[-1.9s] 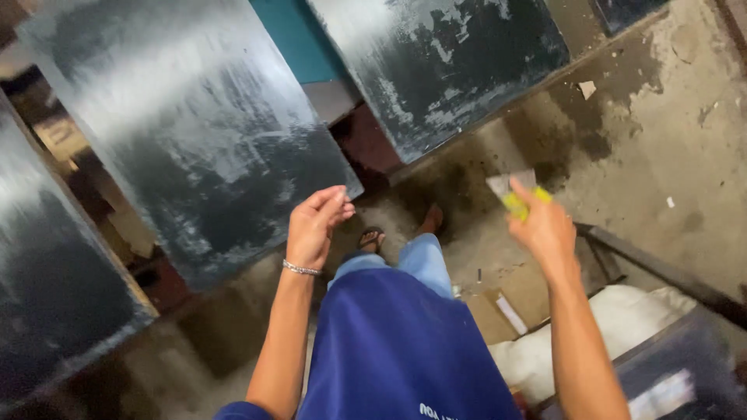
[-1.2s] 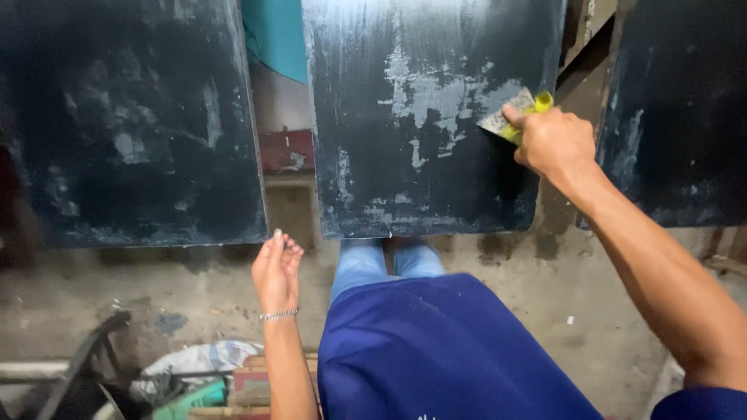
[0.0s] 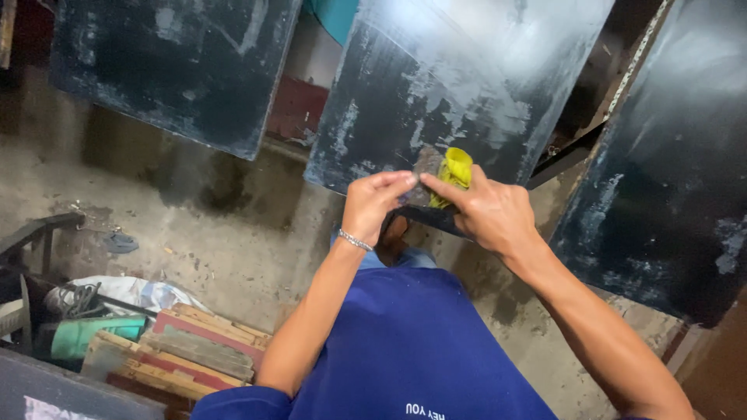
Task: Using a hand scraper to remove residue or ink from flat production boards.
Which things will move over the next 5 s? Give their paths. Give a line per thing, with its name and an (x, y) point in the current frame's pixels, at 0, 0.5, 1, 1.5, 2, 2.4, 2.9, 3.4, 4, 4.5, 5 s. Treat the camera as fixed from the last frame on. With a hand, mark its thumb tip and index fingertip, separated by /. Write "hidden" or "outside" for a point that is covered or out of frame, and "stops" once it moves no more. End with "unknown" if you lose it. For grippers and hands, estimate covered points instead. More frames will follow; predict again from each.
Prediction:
metal scraper with yellow grip: (441, 176) (513, 153) (324, 43) (383, 169) (591, 298) (607, 196) (636, 192) (652, 279) outside outside (678, 292)
small blue-grey wad of residue: (403, 198) (346, 220) (259, 164) (375, 219) (481, 270) (465, 246) (521, 255) (586, 265) (576, 238) (596, 264) (616, 291)
left hand: (414, 180)/(408, 172) (339, 208)/(344, 205) (247, 148)/(260, 156) (364, 155)/(364, 164) (485, 262)/(483, 262) (465, 245)/(460, 237) (572, 162)/(567, 156) (608, 261)/(602, 257) (588, 227)/(579, 231) (709, 178)/(686, 168) (625, 286)/(619, 276)
right hand: (461, 215)/(426, 178) (522, 182)/(505, 156) (353, 69)/(320, 44) (410, 195)/(374, 164) (563, 308)/(575, 285) (583, 207)/(592, 189) (606, 219)/(624, 185) (619, 298)/(638, 271) (727, 223)/(746, 216) (737, 233)/outside (660, 315)/(666, 286)

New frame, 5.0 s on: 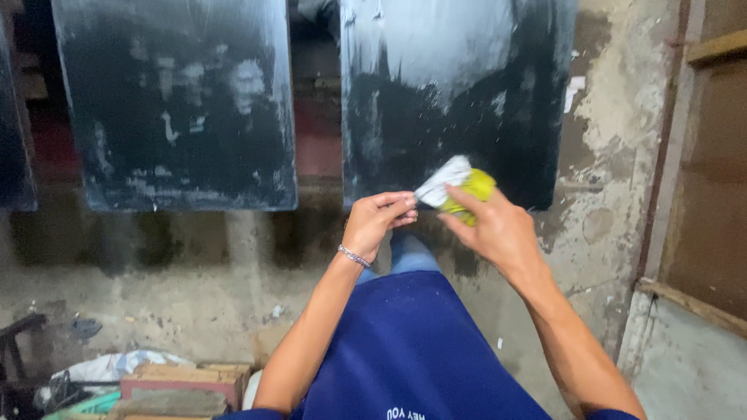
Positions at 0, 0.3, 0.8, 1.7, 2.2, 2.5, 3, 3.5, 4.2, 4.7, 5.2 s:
metal scraper with yellow grip: (455, 189) (493, 207) (454, 24) (567, 199) (454, 180) (366, 184) (343, 211) (519, 166) (417, 186) (515, 119) (336, 154)
small blue-grey wad of residue: (410, 210) (362, 233) (339, 178) (336, 236) (335, 216) (327, 209) (337, 221) (336, 231) (313, 269) (325, 268) (300, 305)
left hand: (411, 202)/(412, 194) (360, 228)/(362, 223) (335, 161)/(345, 170) (330, 223)/(338, 223) (320, 207)/(329, 201) (315, 201)/(323, 195) (335, 208)/(331, 199) (329, 221)/(330, 214) (305, 263)/(305, 256) (318, 260)/(318, 253) (290, 300)/(290, 296)
right hand: (446, 218)/(445, 188) (470, 225)/(484, 205) (447, 57)/(446, 24) (569, 231)/(556, 200) (475, 204)/(448, 190) (390, 203)/(370, 192) (368, 236)/(340, 215) (530, 197)/(513, 166) (419, 216)/(409, 188) (513, 150)/(506, 121) (342, 187)/(330, 159)

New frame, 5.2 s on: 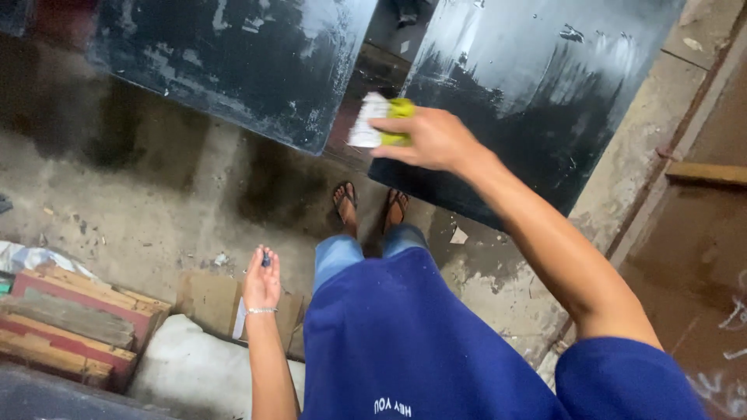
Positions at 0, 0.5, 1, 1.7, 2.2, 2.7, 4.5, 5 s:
metal scraper with yellow grip: (382, 121) (588, 150) (388, 65) (565, 71) (490, 19) (608, 34) hidden (388, 95)
small blue-grey wad of residue: (266, 260) (280, 222) (274, 266) (286, 234) (276, 251) (285, 242) (264, 268) (348, 86)
left hand: (259, 251)/(260, 247) (279, 210)/(280, 208) (270, 257)/(271, 256) (285, 223)/(284, 223) (273, 240)/(275, 241) (282, 232)/(282, 235) (260, 255)/(259, 255) (343, 70)/(340, 68)
right hand: (376, 156)/(371, 125) (575, 173)/(579, 148) (380, 95)/(376, 64) (551, 99)/(554, 73) (480, 49)/(482, 17) (596, 61)/(598, 37) unknown

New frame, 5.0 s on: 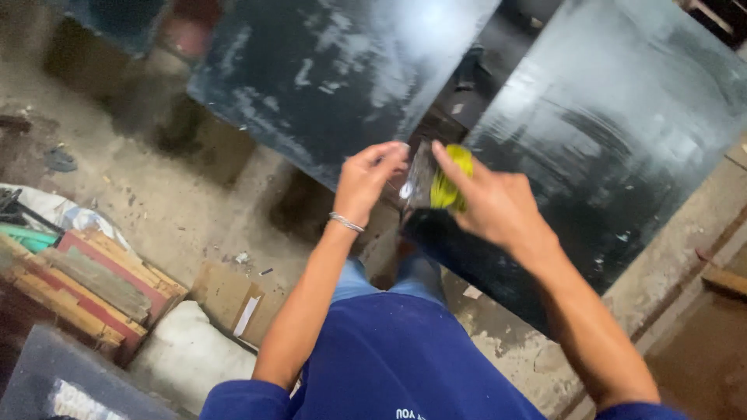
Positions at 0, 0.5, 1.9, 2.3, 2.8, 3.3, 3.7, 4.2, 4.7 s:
metal scraper with yellow grip: (434, 177) (349, 220) (149, 118) (183, 136) (388, 179) (292, 90) (142, 75) (211, 101) (388, 128)
small blue-grey wad of residue: (400, 163) (307, 243) (141, 124) (168, 140) (208, 177) (148, 195) (119, 132) (186, 132) (152, 117)
left hand: (400, 151)/(397, 145) (313, 231)/(318, 226) (132, 104)/(146, 108) (173, 128)/(181, 130) (208, 167)/(212, 163) (141, 185)/(144, 187) (110, 127)/(118, 130) (191, 121)/(198, 124) (152, 106)/(156, 105)
right hand: (457, 210)/(435, 149) (363, 256)/(348, 200) (181, 141)/(136, 116) (205, 173)/(167, 135) (388, 213)/(378, 176) (300, 111)/(309, 108) (168, 101)/(139, 80) (228, 146)/(193, 96) (392, 152)/(383, 126)

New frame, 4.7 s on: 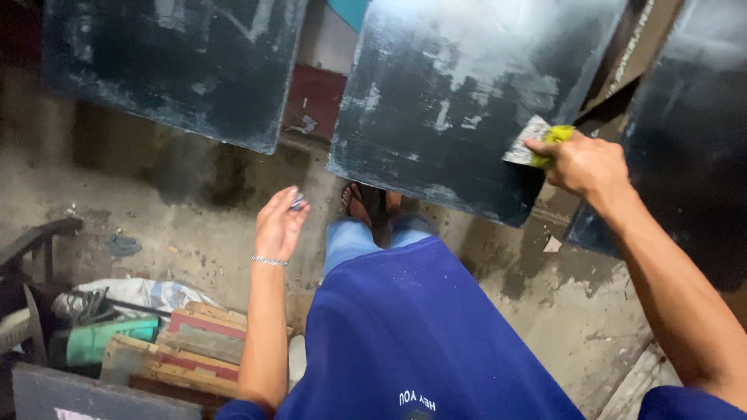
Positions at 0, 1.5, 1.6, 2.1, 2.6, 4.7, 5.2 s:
metal scraper with yellow grip: (538, 144) (416, 48) (366, 42) (626, 89) outside outside hidden
small blue-grey wad of residue: (298, 203) (274, 230) (274, 236) (272, 218) (292, 234) (283, 251) (268, 239)
left hand: (295, 193)/(295, 189) (267, 223)/(268, 224) (267, 229)/(267, 228) (269, 213)/(269, 213) (287, 229)/(287, 229) (281, 242)/(283, 246) (267, 230)/(269, 235)
right hand: (553, 168)/(527, 142) (441, 72)/(411, 54) (393, 64)/(362, 49) (629, 131)/(611, 87) (443, 15)/outside outside unknown

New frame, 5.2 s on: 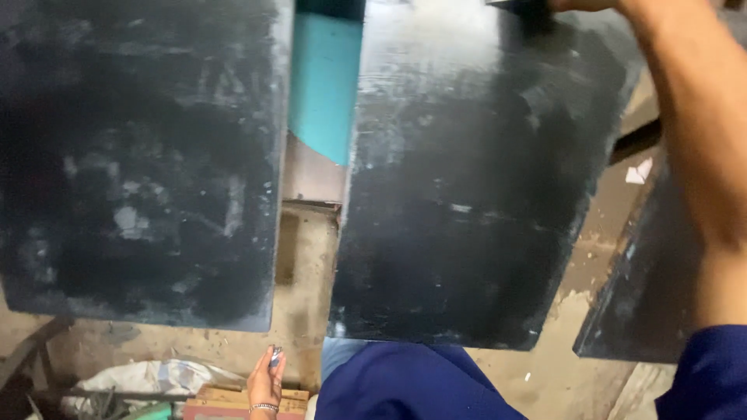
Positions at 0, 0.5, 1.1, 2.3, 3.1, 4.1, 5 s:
metal scraper with yellow grip: hidden hidden (471, 0) (665, 67) (287, 185) (513, 378) (596, 135)
small blue-grey wad of residue: (274, 357) (266, 372) (267, 352) (282, 363) (253, 375) (398, 392) (311, 337)
left hand: (272, 349)/(274, 349) (262, 359)/(265, 361) (263, 343)/(265, 343) (281, 354)/(282, 354) (245, 377)/(246, 369) (402, 387)/(403, 376) (307, 337)/(308, 323)

